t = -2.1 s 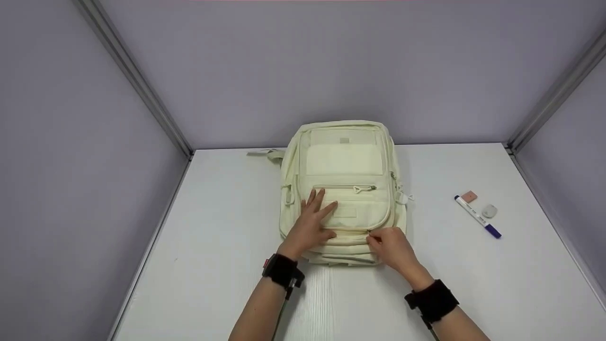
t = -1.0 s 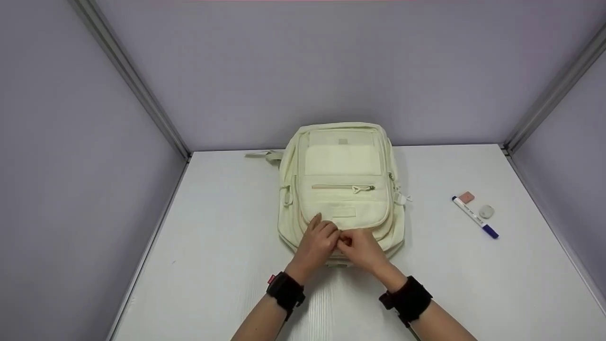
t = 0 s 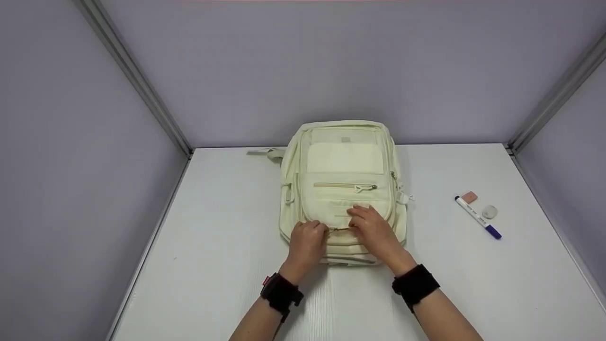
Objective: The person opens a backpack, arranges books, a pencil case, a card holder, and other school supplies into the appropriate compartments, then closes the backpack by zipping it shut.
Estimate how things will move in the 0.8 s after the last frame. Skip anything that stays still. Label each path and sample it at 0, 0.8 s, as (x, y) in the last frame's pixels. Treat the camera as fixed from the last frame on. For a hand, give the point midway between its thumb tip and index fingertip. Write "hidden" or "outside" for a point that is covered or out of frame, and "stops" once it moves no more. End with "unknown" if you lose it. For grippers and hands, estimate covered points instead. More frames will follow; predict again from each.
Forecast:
left hand: (324, 232) (299, 219)

